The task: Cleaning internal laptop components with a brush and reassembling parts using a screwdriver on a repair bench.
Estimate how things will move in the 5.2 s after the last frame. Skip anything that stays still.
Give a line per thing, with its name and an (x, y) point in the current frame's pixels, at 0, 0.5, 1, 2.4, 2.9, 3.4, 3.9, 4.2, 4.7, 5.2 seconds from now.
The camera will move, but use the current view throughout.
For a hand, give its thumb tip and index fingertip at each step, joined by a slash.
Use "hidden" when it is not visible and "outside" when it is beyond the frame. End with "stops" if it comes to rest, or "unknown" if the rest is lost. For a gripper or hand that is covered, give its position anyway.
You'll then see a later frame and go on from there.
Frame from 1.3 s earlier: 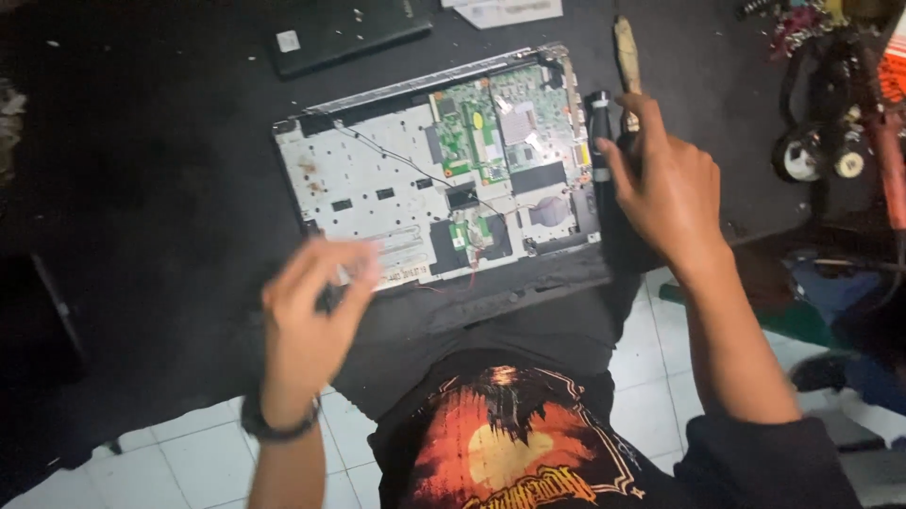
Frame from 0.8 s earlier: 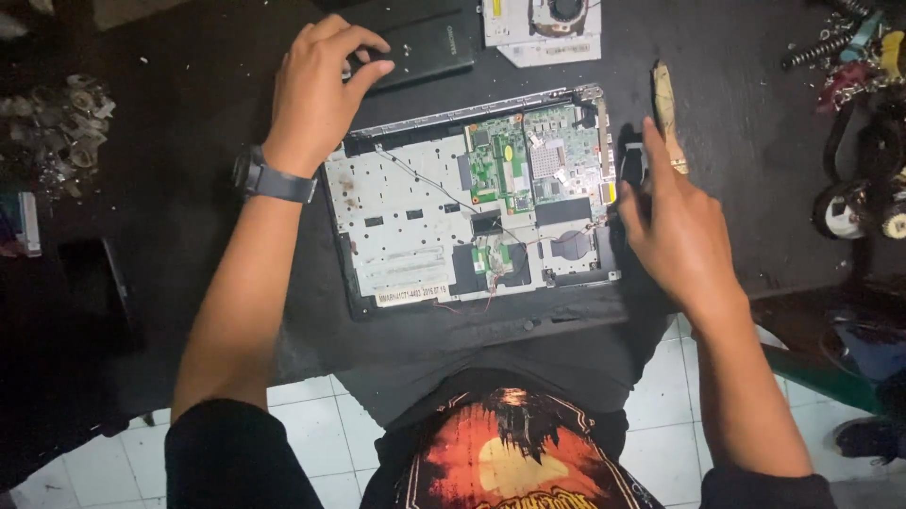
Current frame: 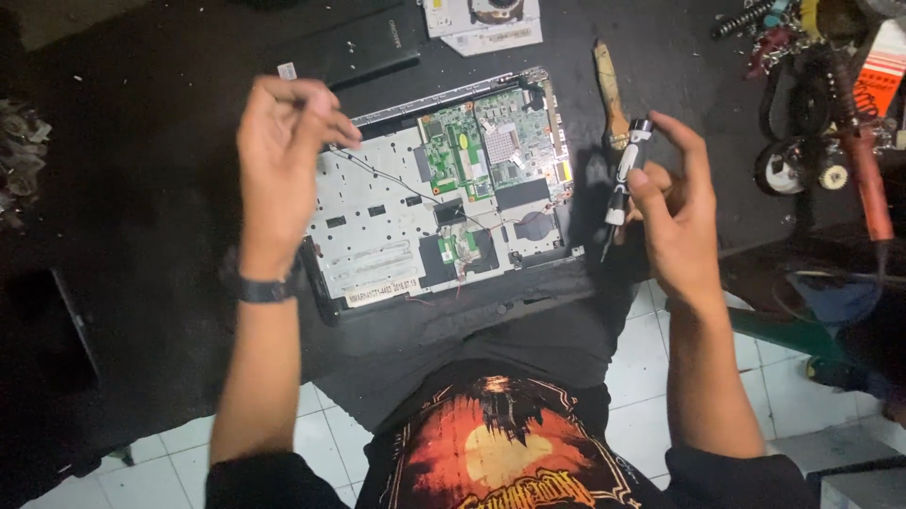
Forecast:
black and white screwdriver: (624, 181) (684, 311) (635, 342) (638, 189) (616, 189) (615, 197) (610, 200) (610, 200) (607, 202) (615, 196)
left hand: (325, 99)/(323, 97) (490, 285)/(464, 239) (500, 310)/(457, 252) (575, 316)/(587, 246) stops
right hand: (633, 169)/(651, 119) (641, 290)/(816, 344) (616, 325)/(764, 331) (607, 193)/(681, 169) (581, 204)/(647, 170) (577, 207)/(645, 186) (581, 206)/(635, 187) (580, 204)/(637, 185) (581, 217)/(634, 186) (590, 204)/(646, 189)

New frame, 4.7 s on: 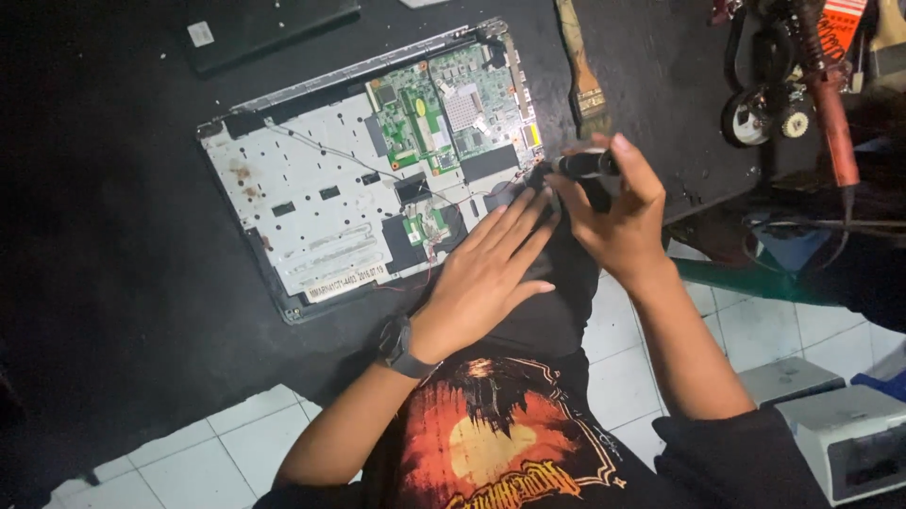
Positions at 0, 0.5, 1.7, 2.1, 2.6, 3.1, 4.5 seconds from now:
left hand: (556, 286)/(554, 220) (555, 285)/(556, 216) (556, 284)/(552, 220) (557, 285)/(557, 213) (555, 284)/(550, 223) (569, 318)/(577, 247) (298, 111)/(303, 110)
right hand: (554, 183)/(612, 143) (562, 168)/(624, 145) (549, 167)/(612, 127) (561, 174)/(600, 132) (563, 170)/(596, 128) (563, 177)/(594, 137) (562, 176)/(612, 134)

